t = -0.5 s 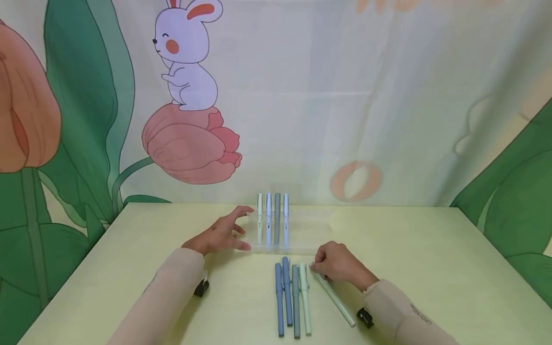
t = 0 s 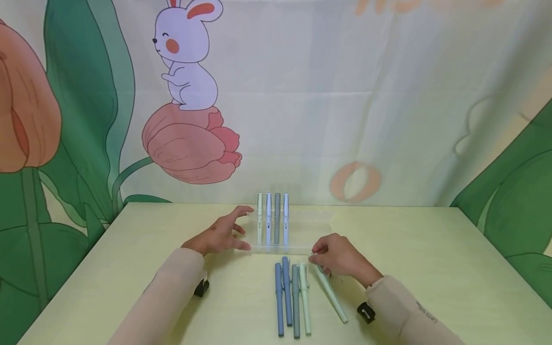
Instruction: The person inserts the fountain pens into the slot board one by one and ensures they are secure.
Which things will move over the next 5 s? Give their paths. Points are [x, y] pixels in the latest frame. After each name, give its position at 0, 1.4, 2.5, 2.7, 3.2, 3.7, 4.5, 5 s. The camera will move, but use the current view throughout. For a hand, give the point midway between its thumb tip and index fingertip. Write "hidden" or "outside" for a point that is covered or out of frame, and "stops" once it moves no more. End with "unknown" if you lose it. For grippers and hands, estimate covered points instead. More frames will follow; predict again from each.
light green fountain pen: [329, 288] [309, 232] [306, 220] [306, 218] [304, 214] [302, 213] stops
right hand: [309, 251] [304, 204] [300, 190] [299, 190] [298, 186] [296, 186] stops

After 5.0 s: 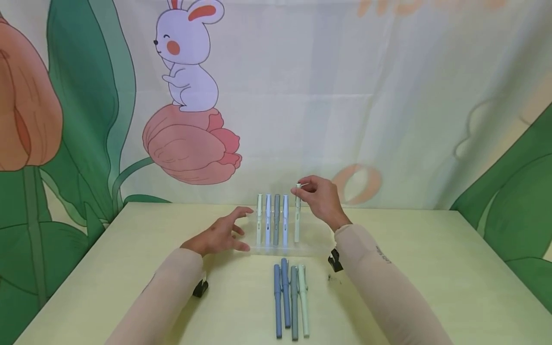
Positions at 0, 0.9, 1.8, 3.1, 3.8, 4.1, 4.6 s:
right hand: [294, 186] [292, 189] [290, 193] [290, 195] [293, 193] [302, 197] [297, 231]

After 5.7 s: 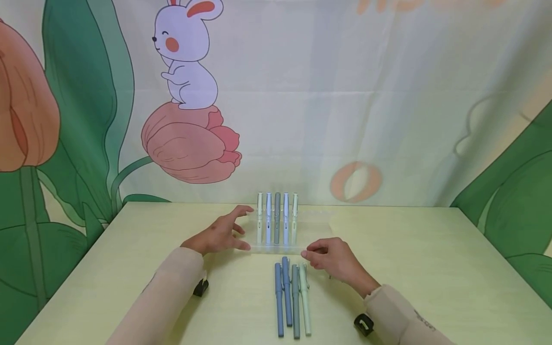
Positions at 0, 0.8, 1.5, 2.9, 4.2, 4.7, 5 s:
light green fountain pen: [305, 298] [306, 299] [322, 299] [313, 263] [308, 220] [306, 216] [306, 216]
right hand: [301, 247] [302, 262] [306, 263] [307, 223] [306, 189] stops

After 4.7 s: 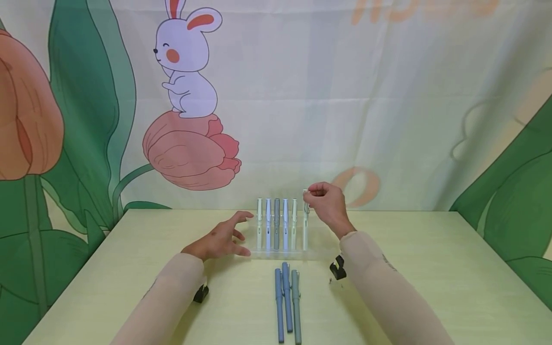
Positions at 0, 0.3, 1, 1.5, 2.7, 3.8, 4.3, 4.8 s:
gray-green fountain pen: [297, 307] [297, 307] [297, 307] [297, 307] [297, 307] [296, 307] [306, 310] [309, 310]
right hand: [304, 192] [303, 193] [300, 201] [300, 201] [300, 228] [294, 269] stops

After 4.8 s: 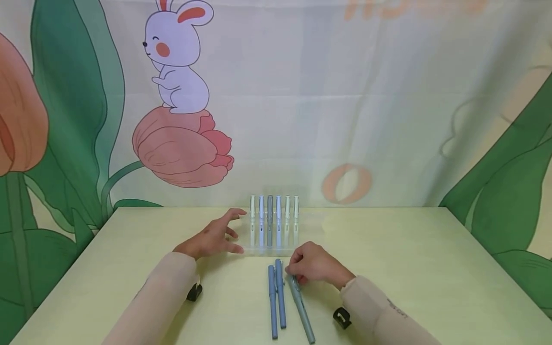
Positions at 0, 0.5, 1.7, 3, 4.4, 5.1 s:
gray-green fountain pen: [302, 307] [307, 281] [313, 229] [307, 218] stops
right hand: [288, 264] [297, 239] [310, 197] [304, 190] [302, 196] [301, 223]

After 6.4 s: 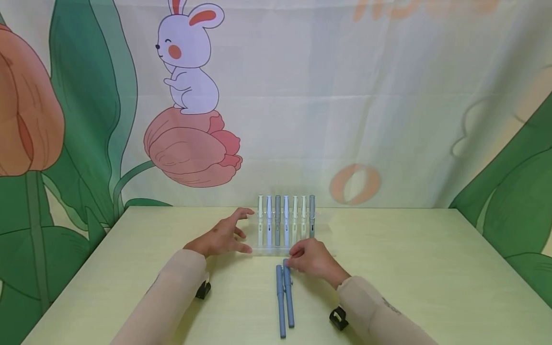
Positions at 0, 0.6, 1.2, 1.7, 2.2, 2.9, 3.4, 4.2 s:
dark blue fountain pen: [289, 293] [299, 292] [305, 287] [308, 281] [312, 263] [319, 238] [322, 229] [322, 217]
right hand: [287, 254] [286, 254] [291, 248] [298, 238] [307, 224] [315, 204] [318, 195] [318, 188]

